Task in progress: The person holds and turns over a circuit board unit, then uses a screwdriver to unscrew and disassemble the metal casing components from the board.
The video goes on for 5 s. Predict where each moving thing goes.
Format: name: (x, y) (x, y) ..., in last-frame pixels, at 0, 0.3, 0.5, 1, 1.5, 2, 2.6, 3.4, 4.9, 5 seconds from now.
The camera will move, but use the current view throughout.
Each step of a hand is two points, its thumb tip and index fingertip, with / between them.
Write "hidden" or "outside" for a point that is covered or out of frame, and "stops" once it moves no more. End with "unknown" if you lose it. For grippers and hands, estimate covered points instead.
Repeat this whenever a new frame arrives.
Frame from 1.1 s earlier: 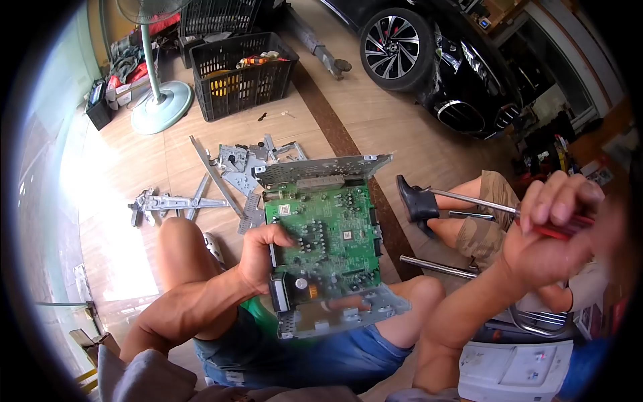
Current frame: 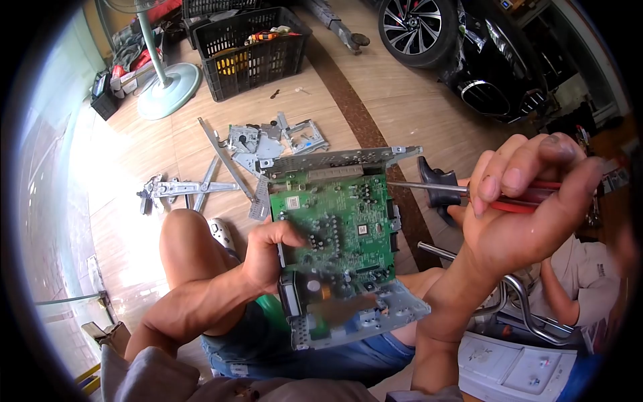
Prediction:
red-handled screwdriver: (472, 192) (464, 188) (461, 187) (454, 180) (454, 182) (448, 179) (442, 192) (436, 191) (436, 172) (435, 172)
right hand: (600, 177)/(555, 139) (588, 165)/(537, 129) (584, 162)/(533, 130) (573, 147)/(515, 119) (575, 153)/(517, 130) (570, 154)/(509, 130) (573, 202)/(506, 164) (569, 197)/(498, 160) (461, 168)/(494, 96) (454, 174)/(475, 106)

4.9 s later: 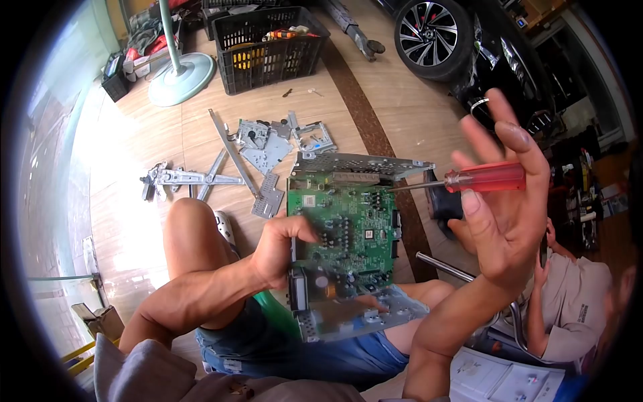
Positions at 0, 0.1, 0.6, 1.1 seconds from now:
right hand: (479, 178)/(512, 117) (471, 184)/(494, 124) (473, 174)/(499, 124) (484, 166)/(506, 124)

